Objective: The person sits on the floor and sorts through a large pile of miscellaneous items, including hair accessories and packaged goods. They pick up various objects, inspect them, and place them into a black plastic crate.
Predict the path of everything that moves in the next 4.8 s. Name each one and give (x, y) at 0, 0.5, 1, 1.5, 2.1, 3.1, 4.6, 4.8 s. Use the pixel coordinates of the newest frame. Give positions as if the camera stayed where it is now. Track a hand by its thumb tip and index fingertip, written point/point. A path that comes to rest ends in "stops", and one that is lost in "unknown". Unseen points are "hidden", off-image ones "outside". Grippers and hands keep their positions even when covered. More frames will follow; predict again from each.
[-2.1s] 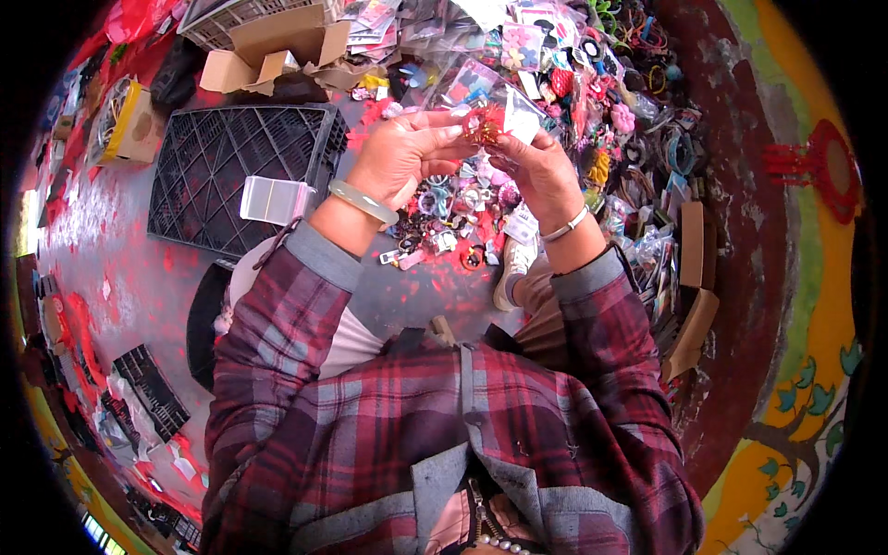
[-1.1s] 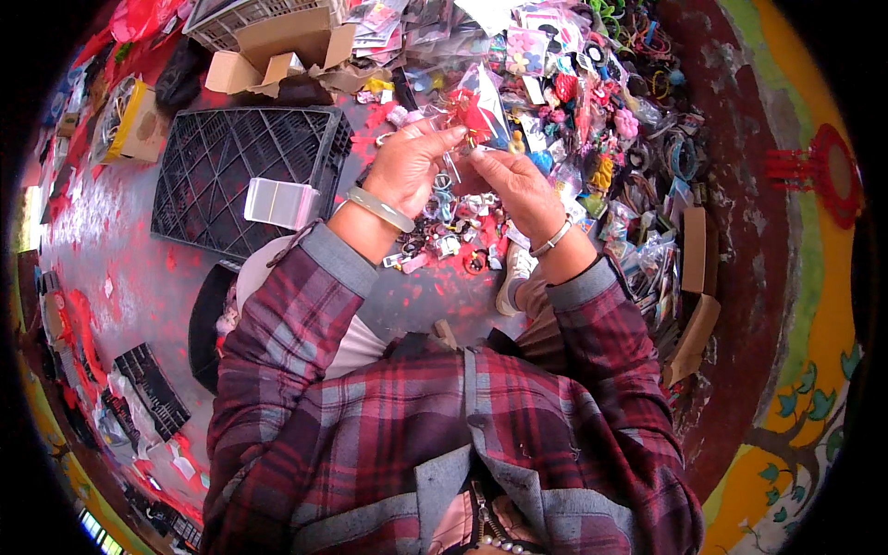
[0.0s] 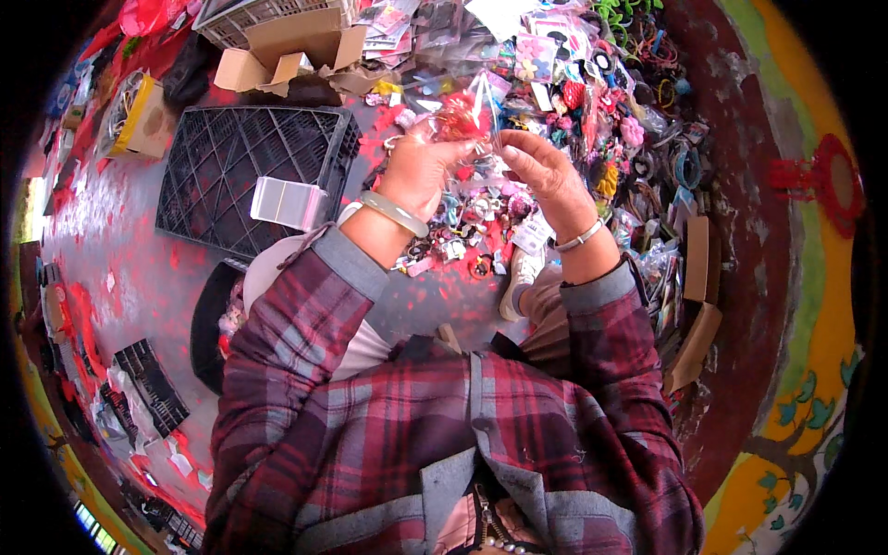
red pom-pom hair ornament: (461, 122) (480, 129) (505, 138) (481, 193) (483, 183) (477, 170) hidden hidden
small clear plastic bag: (470, 117) (490, 130) (489, 136) (491, 168) (492, 151) (489, 146) (488, 166) (481, 165)
left hand: (474, 140)/(472, 117) (488, 144)/(492, 138) (466, 138)/(438, 108) (491, 179)/(492, 176) (485, 163)/(487, 164) (451, 122)/(463, 122) (483, 154)/(490, 147) (476, 145)/(486, 143)
right hand: (504, 152)/(495, 140) (502, 155)/(497, 147) (528, 152)/(529, 151) (549, 146)/(539, 148) (531, 136)/(520, 140) (547, 130)/(551, 118) (509, 146)/(513, 144) (526, 128)/(528, 125)

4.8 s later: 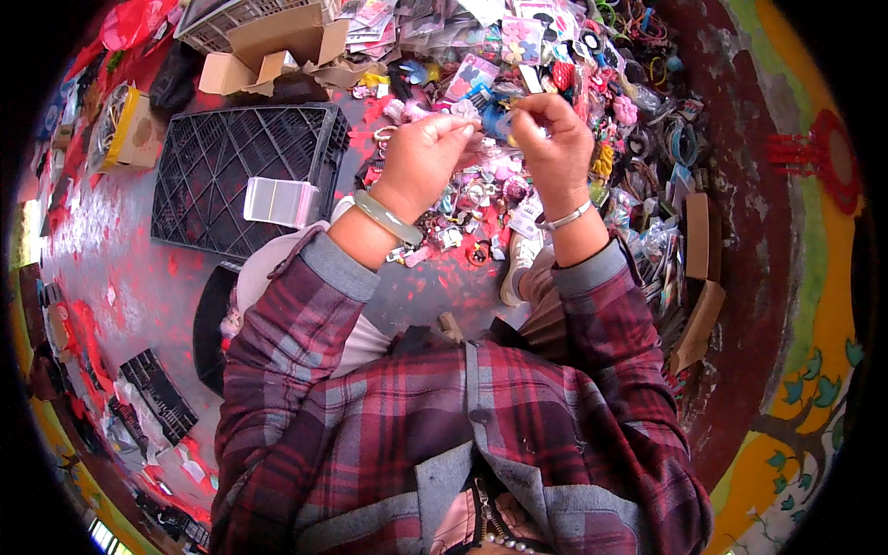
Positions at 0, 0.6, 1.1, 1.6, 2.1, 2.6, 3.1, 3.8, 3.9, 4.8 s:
red pom-pom hair ornament: hidden (456, 149) (460, 153) (479, 160) (491, 177) stops
small clear plastic bag: (472, 150) (463, 133) (468, 136) (484, 142) (495, 159) stops
left hand: (465, 129)/(476, 127) (419, 103)/(435, 103) (426, 107)/(439, 108) (438, 112)/(456, 112) (462, 125)/(471, 120) (453, 118)/(470, 111) (449, 124)/(471, 117) (472, 130)/(480, 110) (472, 130)/(477, 106) (472, 134)/(478, 116)
right hand: (516, 110)/(518, 106) (663, 147)/(661, 139) (641, 132)/(647, 118) (518, 140)/(505, 116) (523, 130)/(512, 128) (535, 128)/(515, 118) (538, 129)/(528, 131) (541, 130)/(533, 137) (542, 130)/(536, 136) (528, 133)/(518, 137)

